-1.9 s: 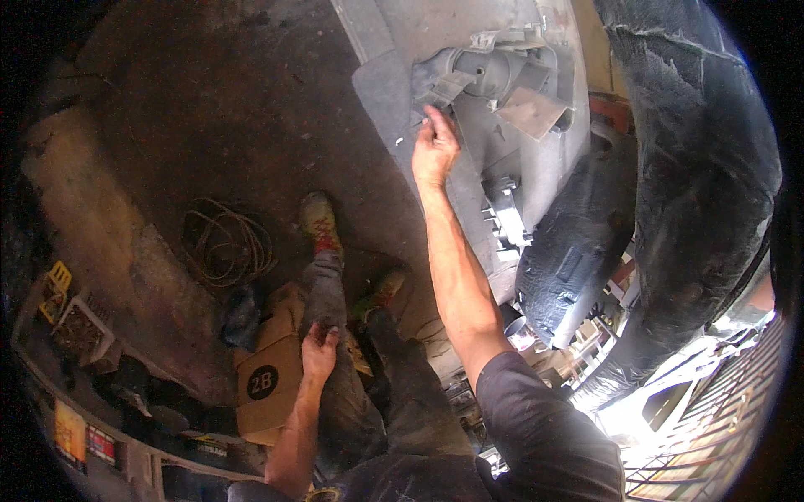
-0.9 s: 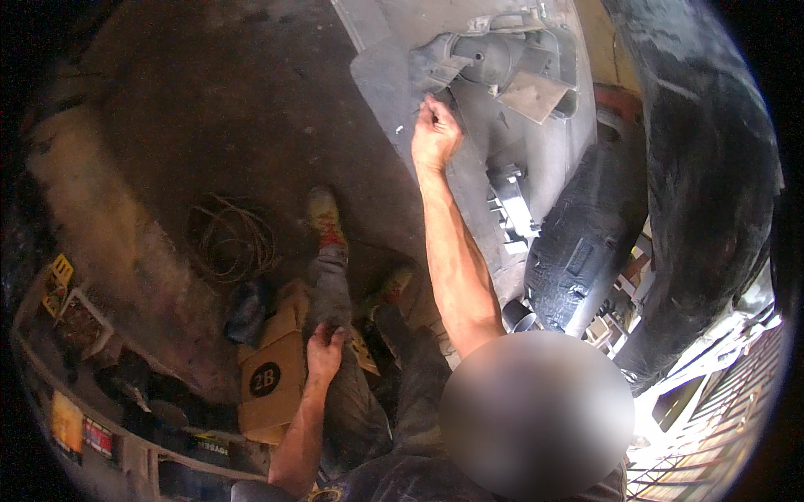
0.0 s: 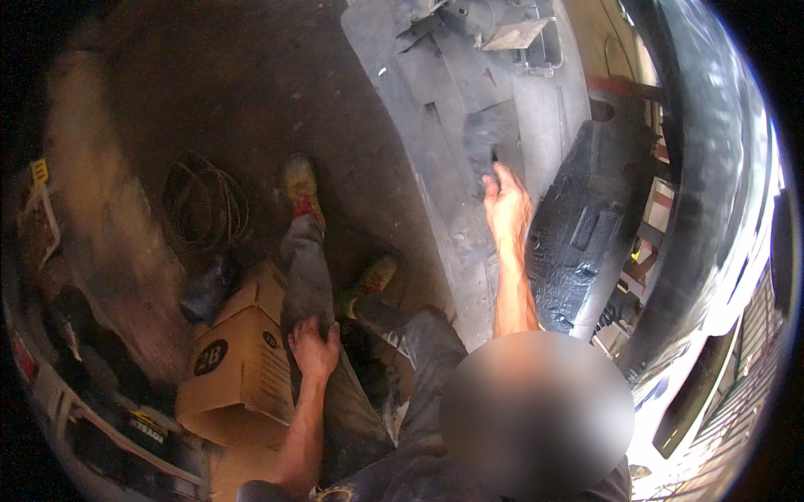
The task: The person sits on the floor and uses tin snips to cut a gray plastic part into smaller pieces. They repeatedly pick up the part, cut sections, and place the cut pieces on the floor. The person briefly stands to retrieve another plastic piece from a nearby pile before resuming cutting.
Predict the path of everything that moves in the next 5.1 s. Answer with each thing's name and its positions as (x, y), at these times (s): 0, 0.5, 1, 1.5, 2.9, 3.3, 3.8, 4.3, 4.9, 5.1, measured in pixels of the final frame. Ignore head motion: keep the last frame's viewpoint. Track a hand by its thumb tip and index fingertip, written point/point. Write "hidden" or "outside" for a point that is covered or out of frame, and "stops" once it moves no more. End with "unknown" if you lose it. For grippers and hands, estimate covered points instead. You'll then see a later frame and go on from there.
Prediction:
gray boxy plastic bracket: (492, 141) (377, 286) (394, 291) (313, 298) (467, 431) (463, 469) (480, 450) (490, 412) (499, 428) (505, 427)
gray curved plastic part: hidden hidden hidden hidden hidden hidden hidden hidden (412, 408) (433, 427)
left hand: (334, 329)/(315, 320) (396, 347)/(366, 319) (401, 347)/(376, 316) (320, 337)/(316, 325) (472, 407)/(459, 421) (469, 456)/(462, 458) (476, 449)/(473, 446) (491, 420)/(490, 411) (498, 436)/(496, 435) (500, 435)/(498, 434)
right hand: (490, 179)/(498, 167) (402, 324)/(409, 313) (404, 326)/(405, 303) (438, 366)/(453, 350) (409, 467)/(393, 455) (398, 467)/(385, 456) (430, 475)/(418, 470) (407, 403)/(400, 400) (407, 414)/(408, 411) (429, 433)/(429, 431)

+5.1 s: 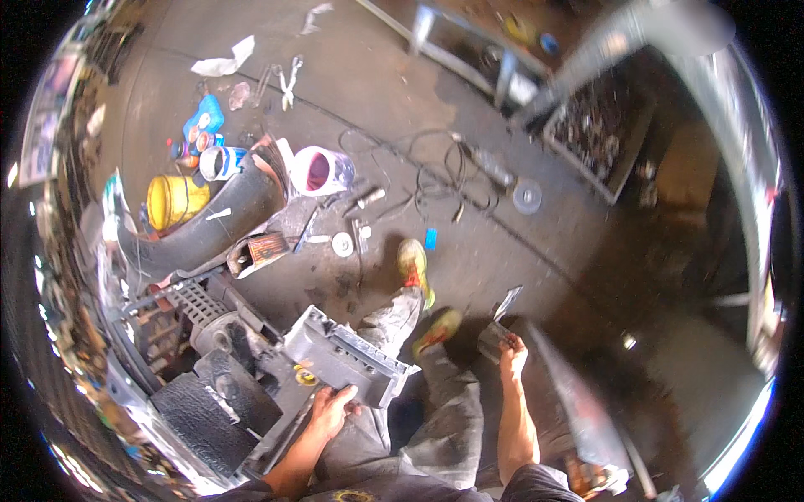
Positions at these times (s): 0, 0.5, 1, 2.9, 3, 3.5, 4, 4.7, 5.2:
gray boxy plastic bracket: (348, 359) (326, 264) (267, 157) (302, 49) stops
gray curved plastic part: (499, 325) (396, 98) outside (198, 124) (208, 121) (248, 106) (272, 112) (276, 116) (266, 118)
left hand: (351, 390)/(352, 391) (340, 291)/(347, 300) (276, 154)/(284, 166) (218, 108)/(218, 118) (224, 113)/(225, 120) (242, 116)/(247, 107) (273, 122)/(273, 112) (281, 130)/(281, 112) (269, 126)/(274, 110)
right hand: (501, 343)/(503, 337) (429, 114)/(433, 98) outside (204, 107)/(202, 119) (203, 110)/(202, 120) (226, 108)/(222, 116) (248, 118)/(243, 124) (262, 112)/(260, 118) (252, 114)/(260, 113)

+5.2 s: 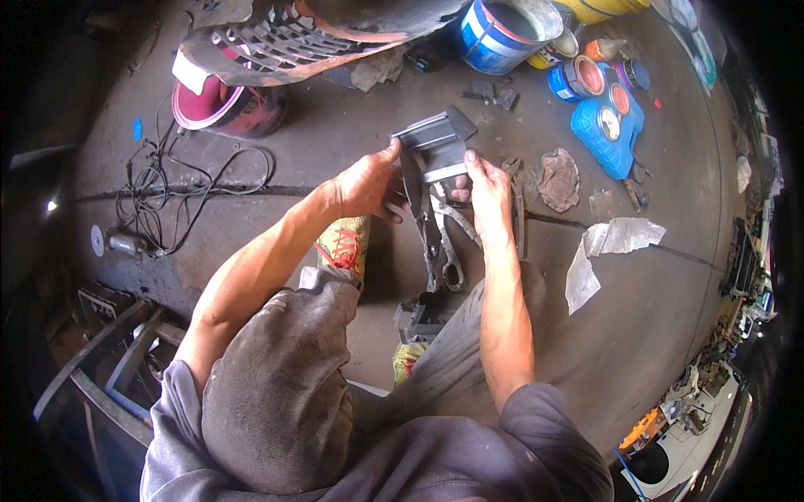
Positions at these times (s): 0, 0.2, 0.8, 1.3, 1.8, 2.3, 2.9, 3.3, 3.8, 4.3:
gray curved plastic part: (427, 153) (422, 145) (409, 153) (412, 129) (412, 128) (410, 137) (397, 124) (418, 121) stops
left hand: (397, 137)/(424, 177) (389, 142)/(413, 158) (381, 150)/(393, 150) (406, 154)/(417, 150) (393, 147)/(405, 134) (400, 144)/(415, 142) (408, 159)/(420, 149) (411, 168)/(414, 145) (402, 169)/(411, 148) (393, 173)/(400, 161)
right hand: (468, 153)/(457, 162) (462, 156)/(454, 159) (445, 183)/(449, 167) (438, 193)/(435, 182) (474, 170)/(482, 153) (472, 179)/(482, 165) (438, 199)/(447, 181) (443, 183)/(444, 175) (433, 182)/(432, 173) (453, 163)/(453, 152)

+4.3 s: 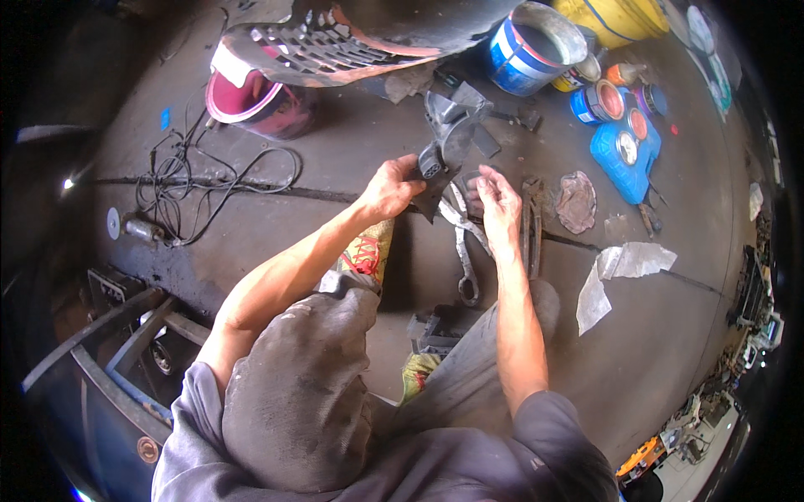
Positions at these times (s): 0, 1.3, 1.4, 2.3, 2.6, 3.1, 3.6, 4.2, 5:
gray curved plastic part: (448, 141) (370, 179) (372, 177) (386, 173) (390, 173) (388, 174) (362, 146) (367, 145) (382, 137)
small flat gray plastic rectangle: (486, 142) (486, 142) (486, 142) (514, 156) (525, 154) (524, 149) (538, 138) (522, 134) (524, 154)
left hand: (421, 185)/(429, 173) (357, 210)/(342, 186) (361, 216)/(343, 189) (352, 204)/(348, 196) (355, 202)/(352, 194) (353, 207)/(349, 197) (346, 187)/(342, 180) (355, 188)/(351, 174) (363, 179)/(354, 164)
right hand: (479, 180)/(479, 169) (473, 249)/(497, 221) (485, 203)/(503, 186) (524, 166)/(531, 160) (519, 166)/(525, 156) (522, 166)/(523, 158) (534, 160)/(536, 158) (526, 161)/(527, 156) (471, 280)/(506, 241)

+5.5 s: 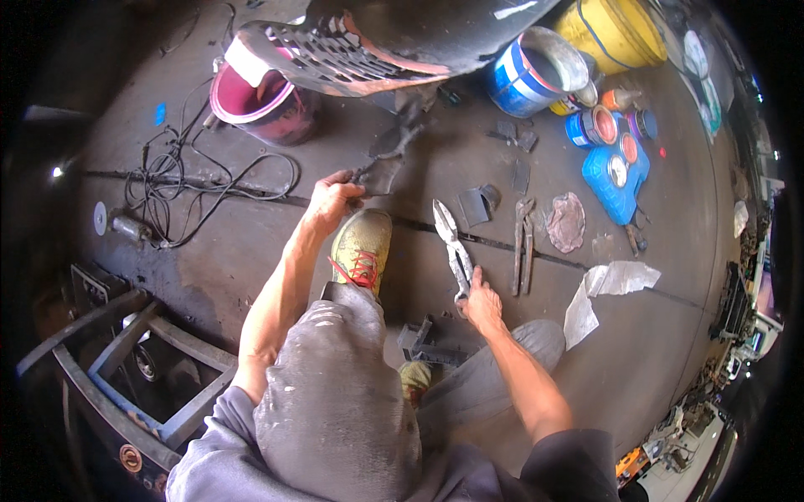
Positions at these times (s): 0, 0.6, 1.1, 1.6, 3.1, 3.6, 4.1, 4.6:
gray curved plastic part: (392, 148) (399, 153) (406, 156) (411, 157) (435, 184) (436, 189) (432, 188) (432, 179)
left hand: (359, 189)/(359, 175) (367, 170)/(363, 159) (368, 165)/(367, 160) (372, 173)/(369, 162) (393, 167)/(382, 159) (407, 155)/(399, 142) (402, 160)/(396, 146) (404, 164)/(399, 146)
right hand: (459, 303)/(482, 265) (448, 306)/(447, 294) (457, 283)/(442, 290) (454, 279)/(439, 283) (434, 300)/(437, 290) (445, 301)/(451, 288) (444, 302)/(447, 283) (439, 286)/(451, 275)

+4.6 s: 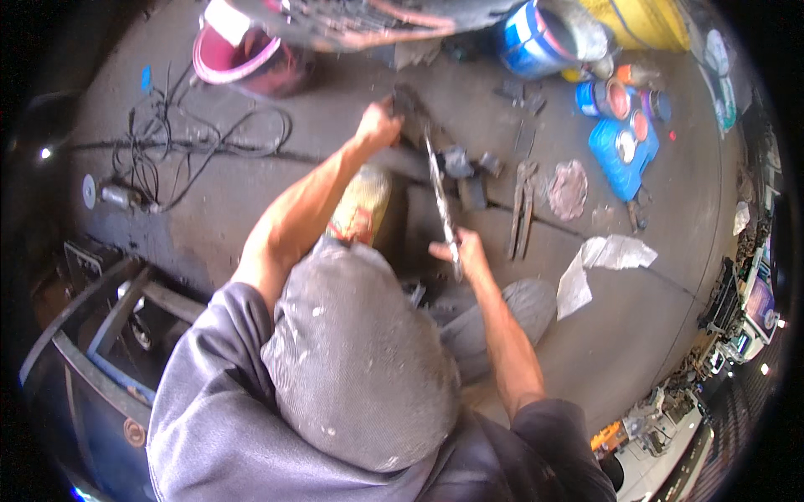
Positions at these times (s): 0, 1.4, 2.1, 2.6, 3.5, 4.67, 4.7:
gray curved plastic part: (431, 136) (435, 159) (403, 137) (403, 137) (413, 131) (424, 141) (423, 142)
metal tin snips: (441, 201) (445, 208) (424, 192) (414, 193) (426, 187) stops
left hand: (403, 119)/(398, 100) (395, 154)/(382, 157) (381, 141)/(364, 152) (442, 208)/(423, 222) (378, 119)/(372, 124) (394, 131)/(390, 133) (391, 133)/(388, 136)
right hand: (433, 246)/(446, 234) (459, 254)/(467, 241) (426, 238)/(440, 231) (436, 246)/(440, 232) (424, 233)/(441, 227) (434, 239)/(438, 224) (431, 238)/(436, 224)

